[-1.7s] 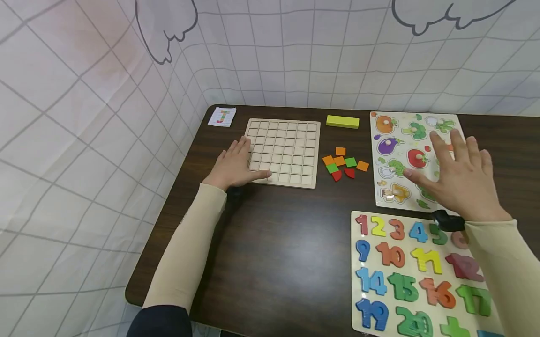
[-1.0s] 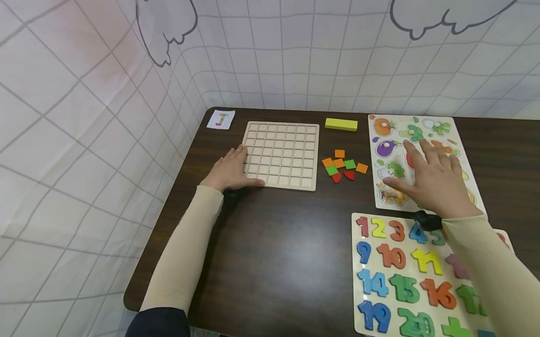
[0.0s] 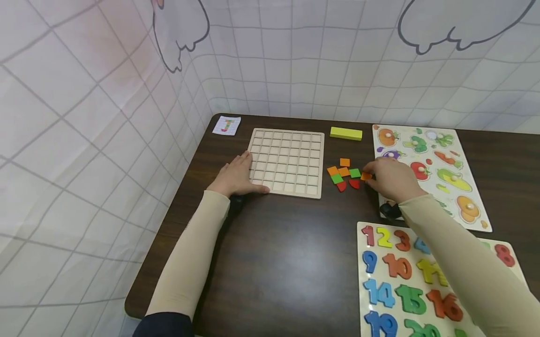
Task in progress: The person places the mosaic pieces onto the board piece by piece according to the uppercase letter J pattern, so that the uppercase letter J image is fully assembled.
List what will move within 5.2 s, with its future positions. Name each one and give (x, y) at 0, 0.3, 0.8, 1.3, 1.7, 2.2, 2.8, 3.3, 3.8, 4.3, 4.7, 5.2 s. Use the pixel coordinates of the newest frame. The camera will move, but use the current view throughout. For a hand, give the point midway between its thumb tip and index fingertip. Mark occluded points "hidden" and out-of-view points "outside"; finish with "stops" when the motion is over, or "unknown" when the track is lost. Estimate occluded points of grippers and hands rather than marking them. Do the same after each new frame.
orange square tile: (366, 176) (365, 170) (321, 148) (280, 143) stops
orange square tile: (343, 171) (343, 171) (343, 171) (343, 171) (343, 171) (343, 171) (343, 171) (343, 171) (344, 172) (342, 164) (319, 153) (301, 145)
right hand: (360, 177) (359, 171) (318, 150) (280, 144) (274, 144) (274, 142) (307, 143) (334, 163) (338, 174) (334, 166) (314, 155) (297, 146)

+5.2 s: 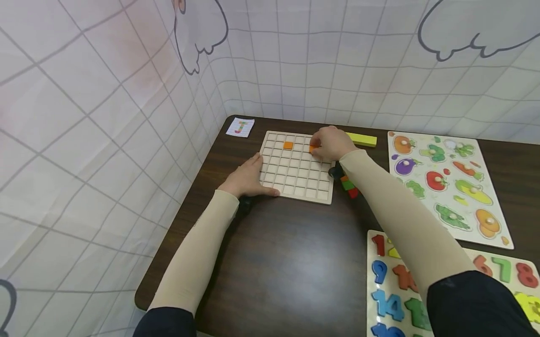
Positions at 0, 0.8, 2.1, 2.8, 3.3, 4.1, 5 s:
green square tile: (367, 178) (367, 178) (367, 178) (367, 179) (367, 179) (345, 164) (303, 147)
right hand: (309, 150) (303, 149) (346, 168) (361, 179) (362, 180) (341, 165) (300, 148)

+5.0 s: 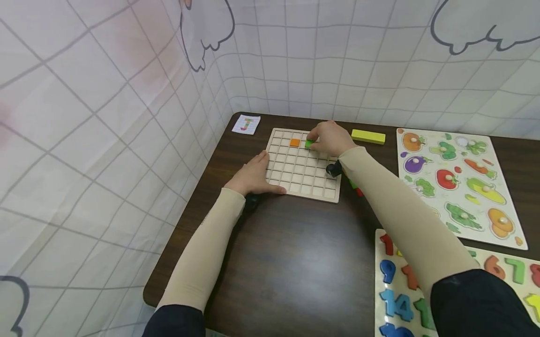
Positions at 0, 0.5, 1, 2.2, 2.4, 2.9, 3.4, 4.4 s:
orange square tile: hidden hidden hidden (369, 170) (370, 169) (358, 160) (332, 155) (303, 151)
right hand: (307, 145) (301, 145) (310, 145) (363, 170) (364, 171) (354, 162) (329, 156) (300, 153)

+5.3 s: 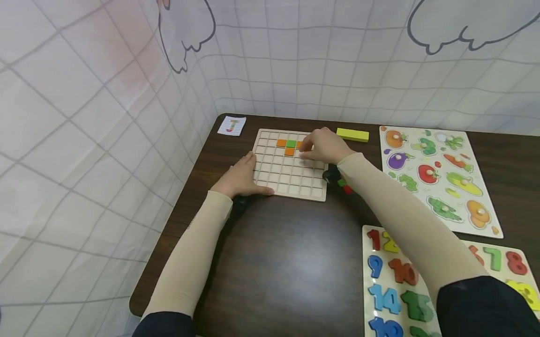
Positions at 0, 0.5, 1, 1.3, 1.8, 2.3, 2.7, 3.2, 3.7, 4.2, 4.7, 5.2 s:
green square tile: (342, 183) (342, 183) (342, 183) (342, 183) (342, 182) (342, 179) (345, 178) (338, 171) (307, 162) (290, 159) stops
right hand: (298, 157) (323, 169) (332, 174) (337, 179) (337, 182) (335, 180) (339, 179) (332, 172) (303, 162) (285, 161) (283, 162) (299, 157)

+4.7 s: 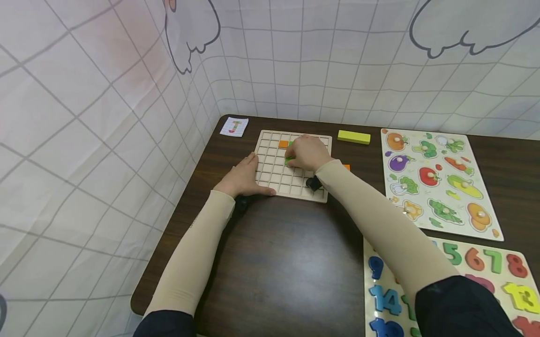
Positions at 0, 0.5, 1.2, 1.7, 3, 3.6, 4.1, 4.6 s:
orange square tile: (347, 168) (347, 168) (346, 170) (348, 171) (297, 170) (287, 170) stops
right hand: (284, 163) (300, 158) (337, 168) (343, 170) (294, 169) (284, 171) (295, 169) (325, 179)

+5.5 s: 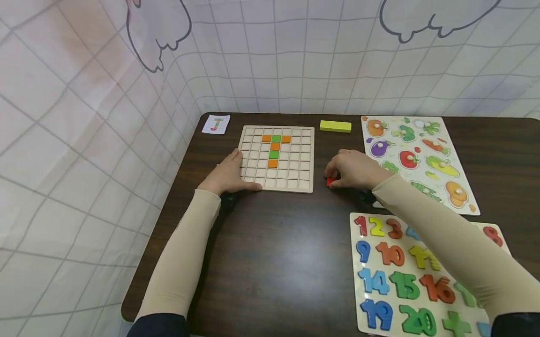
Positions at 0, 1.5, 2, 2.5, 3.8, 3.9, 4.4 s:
red quarter-circle tile: (330, 182) (271, 172) stops
red quarter-circle tile: (345, 177) (345, 177) (345, 177) hidden (333, 175) (325, 174) (284, 172)
right hand: (325, 182) (269, 174) (268, 174) (300, 170) (330, 176) (322, 175) (282, 173)

